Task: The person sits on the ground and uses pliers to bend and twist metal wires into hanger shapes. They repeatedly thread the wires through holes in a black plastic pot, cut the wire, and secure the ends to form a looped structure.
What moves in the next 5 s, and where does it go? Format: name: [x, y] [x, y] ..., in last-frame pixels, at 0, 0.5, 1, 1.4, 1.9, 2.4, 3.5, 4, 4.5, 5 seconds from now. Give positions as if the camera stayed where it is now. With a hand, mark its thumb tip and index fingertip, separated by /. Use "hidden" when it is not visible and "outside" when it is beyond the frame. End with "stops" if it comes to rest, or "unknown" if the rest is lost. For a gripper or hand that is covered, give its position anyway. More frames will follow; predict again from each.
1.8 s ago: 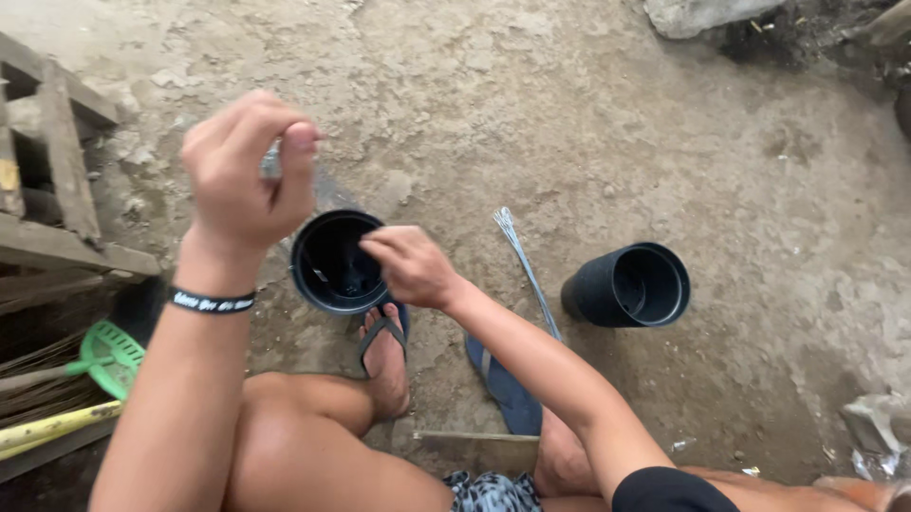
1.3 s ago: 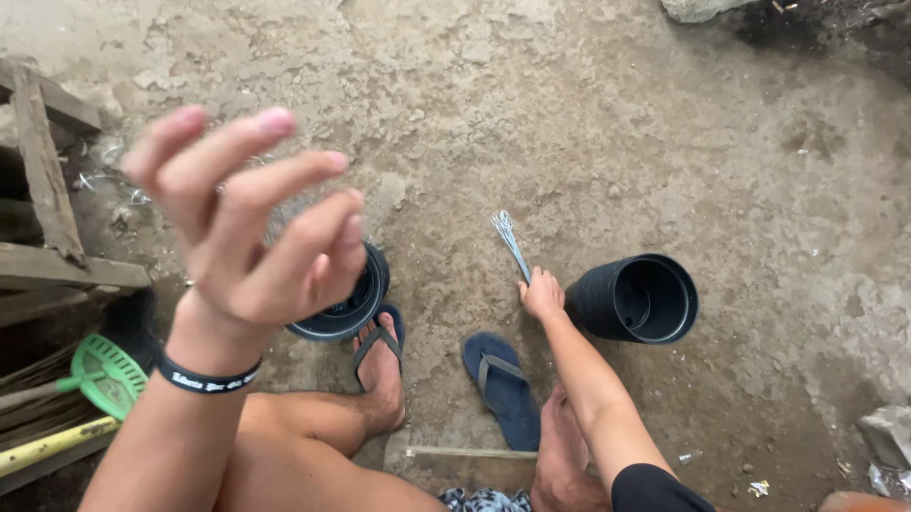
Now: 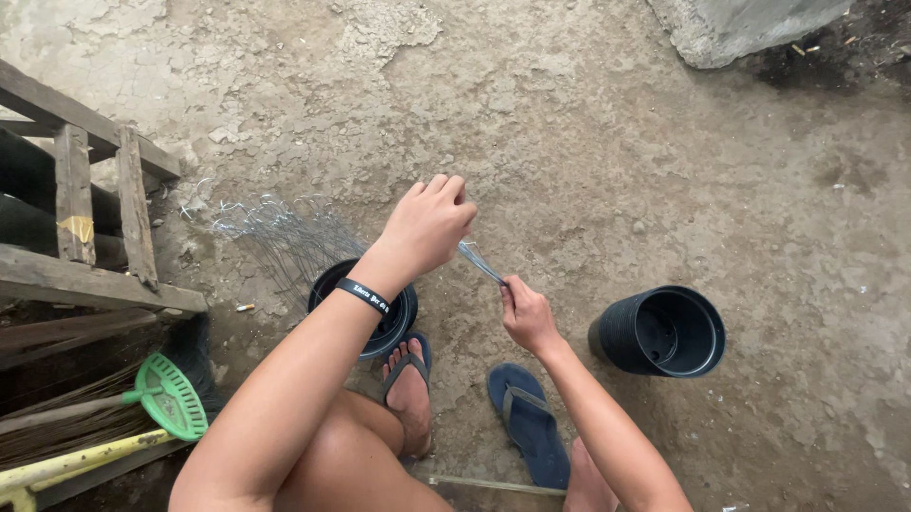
bundle of metal wires: [491, 273] [506, 289] [538, 315] stops
three-strand wire hanger: hidden [438, 184] [501, 177] [573, 175] [483, 128] [490, 140] [498, 129] [489, 176] [474, 199] [477, 213]
left hand: [458, 231]/[457, 222] [433, 164]/[425, 164] [505, 171]/[497, 171] [556, 175]/[558, 179] [565, 209]/[574, 213] [558, 214]/[569, 216] [515, 141]/[518, 152] [464, 118]/[468, 130] [423, 114]/[428, 125] [408, 112]/[414, 123]
right hand: [503, 288]/[504, 285] [522, 310]/[526, 310] [512, 198]/[513, 175] [587, 178]/[598, 199] [580, 231]/[570, 242] [571, 240]/[559, 244] [554, 244]/[547, 265] [549, 277]/[549, 296] [544, 305]/[551, 309] [550, 321]/[557, 322]

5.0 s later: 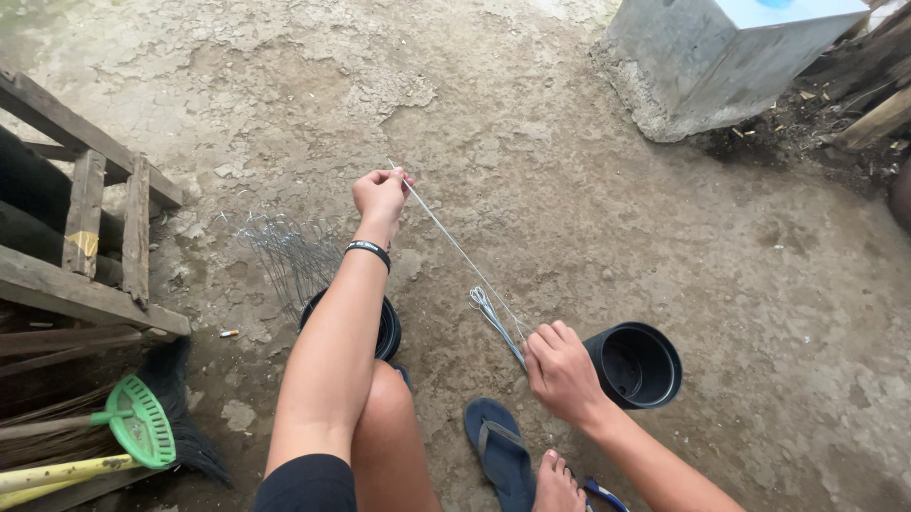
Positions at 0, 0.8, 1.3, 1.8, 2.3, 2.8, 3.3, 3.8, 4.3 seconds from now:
three-strand wire hanger: [460, 249] [489, 268] [521, 280] [520, 285] [514, 273] [503, 260] [493, 258] [510, 280] [488, 245]
left hand: [402, 159]/[407, 168] [453, 150]/[457, 156] [521, 183]/[526, 189] [525, 186]/[530, 188] [510, 178]/[510, 175] [484, 166]/[487, 163] [469, 157]/[474, 154] [515, 199]/[514, 193] [498, 213]/[489, 217]
right hand: [524, 350]/[530, 352] [533, 359]/[534, 380] [540, 382]/[545, 408] [542, 385]/[547, 410] [544, 384]/[549, 411] [542, 384]/[546, 410] [540, 384]/[542, 410] [580, 396]/[551, 371] outside/[583, 481]

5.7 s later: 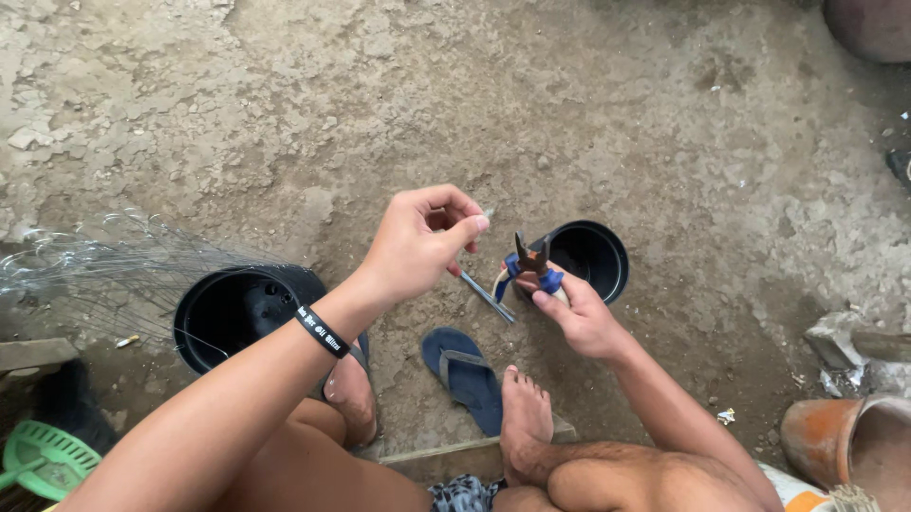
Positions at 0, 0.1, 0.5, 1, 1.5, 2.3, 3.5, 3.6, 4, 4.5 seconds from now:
three-strand wire hanger: [481, 218] [489, 224] [505, 245] [508, 248] [507, 251] [508, 255] [503, 242] [501, 235] [509, 209] [521, 243]
blue-handled pliers: [531, 270] [527, 273] [536, 266] [531, 270] [530, 270] [530, 276] [532, 277] [509, 315] [518, 350] [541, 350]
left hand: [483, 222]/[482, 227] [488, 228]/[487, 234] [503, 249]/[499, 253] [506, 252]/[502, 259] [507, 254]/[500, 260] [506, 259]/[499, 262] [503, 245]/[497, 251] [500, 237]/[495, 244] [508, 216]/[506, 220] [518, 245]/[511, 244]
right hand: [536, 294]/[519, 263] [536, 293]/[518, 261] [533, 289]/[519, 267] [527, 291]/[513, 272] [524, 290]/[513, 274] [499, 298]/[512, 300] [521, 294]/[525, 293] [504, 332]/[510, 325] [505, 353]/[514, 325] [530, 243]/[528, 232]

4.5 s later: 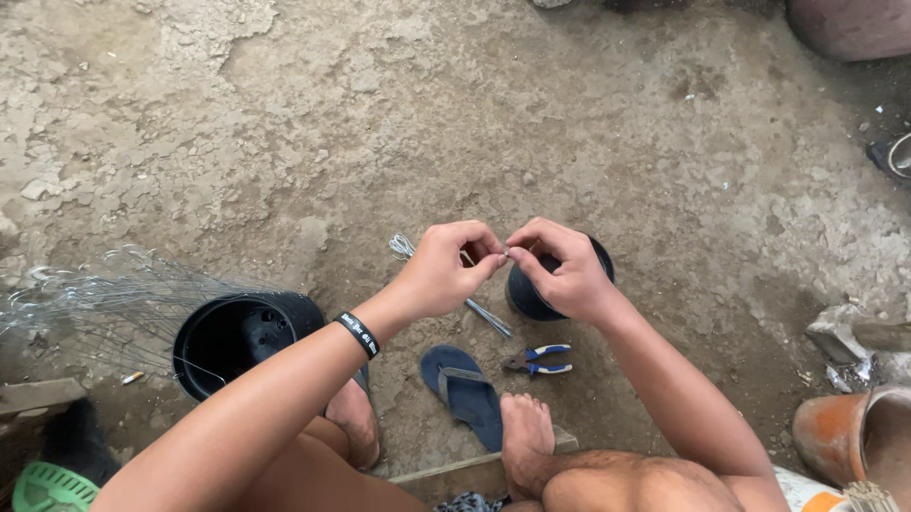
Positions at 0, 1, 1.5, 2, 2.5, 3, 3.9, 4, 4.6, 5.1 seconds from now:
three-strand wire hanger: [505, 255] [502, 251] [501, 255] [371, 295] [364, 296] [505, 237] [508, 206] [490, 199] [476, 241] [465, 249]
left hand: [502, 257]/[496, 256] [492, 257]/[489, 257] [492, 259]/[488, 258] [495, 268]/[491, 264] [499, 265]/[494, 261] [500, 231]/[496, 229] [442, 228]/[443, 219] [436, 222]/[434, 208] [458, 199]/[470, 186] [462, 219]/[466, 213]
right hand: [513, 254]/[511, 244] [520, 246]/[525, 246] [514, 263]/[510, 237] [508, 270]/[508, 258] [512, 264]/[516, 255] [508, 237]/[518, 240] [617, 214]/[620, 219] [589, 237]/[589, 242] [494, 335]/[499, 339] [498, 331]/[488, 310]

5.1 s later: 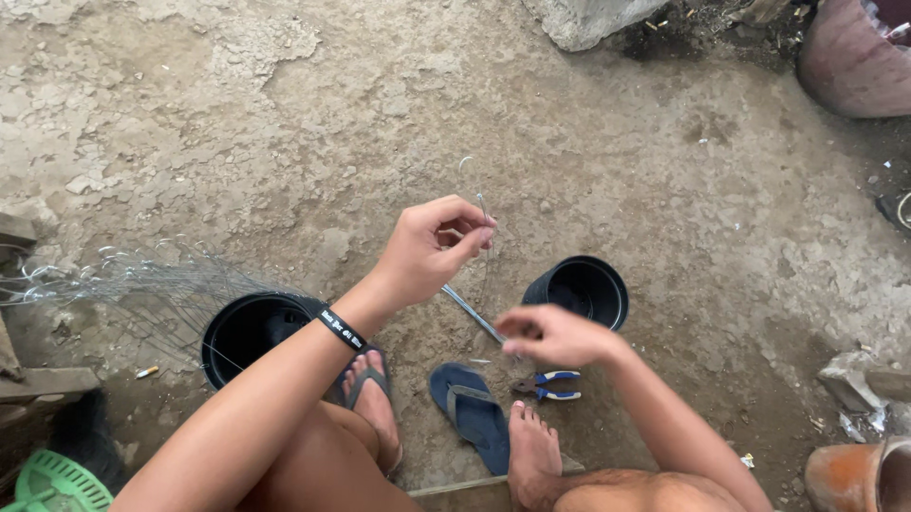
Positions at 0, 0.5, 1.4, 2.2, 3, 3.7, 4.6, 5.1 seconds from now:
three-strand wire hanger: [488, 263] [510, 281] [527, 264] [530, 291] [529, 263] [417, 292] [508, 240] [509, 248]
left hand: [487, 234]/[491, 229] [513, 268]/[516, 258] [496, 267]/[492, 261] [517, 257]/[515, 244] [528, 265]/[521, 257] [525, 253]/[510, 255] [513, 232]/[515, 229] [512, 234]/[512, 233]
right hand: [510, 350]/[501, 329] [523, 255]/[526, 248] [534, 255]/[534, 250] [513, 266]/[515, 273] [539, 248]/[540, 243] [526, 245]/[533, 250] [519, 257]/[512, 247] [519, 259]/[512, 257]

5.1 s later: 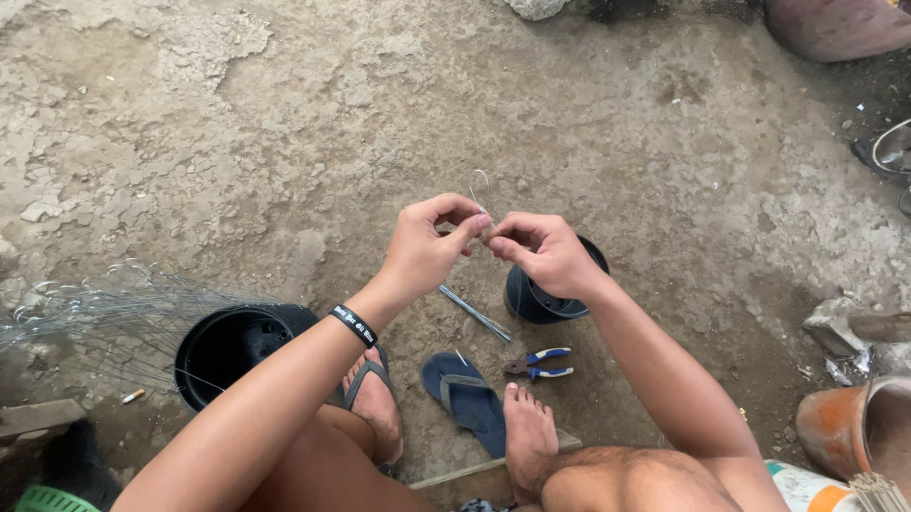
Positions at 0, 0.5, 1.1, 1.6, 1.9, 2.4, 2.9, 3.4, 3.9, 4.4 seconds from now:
three-strand wire hanger: [484, 235] [488, 223] [432, 184] [455, 210] [489, 221] [487, 221] [463, 225] [441, 218] [436, 224] [422, 212]
left hand: [484, 220]/[485, 219] [441, 183]/[444, 184] [350, 155]/[354, 160] [438, 199]/[441, 198] [484, 215]/[481, 215] [482, 216]/[477, 215] [441, 185]/[436, 184] [418, 173]/[412, 174] [395, 161]/[390, 165] [357, 147]/[357, 153]
right hand: [495, 244]/[489, 243] [512, 256]/[498, 259] [561, 272]/[549, 270] [534, 232]/[508, 237] [489, 225]/[479, 229] [498, 225]/[496, 236] [489, 271]/[493, 280] [485, 292]/[491, 300] [493, 312]/[501, 322] [519, 304]/[525, 317]

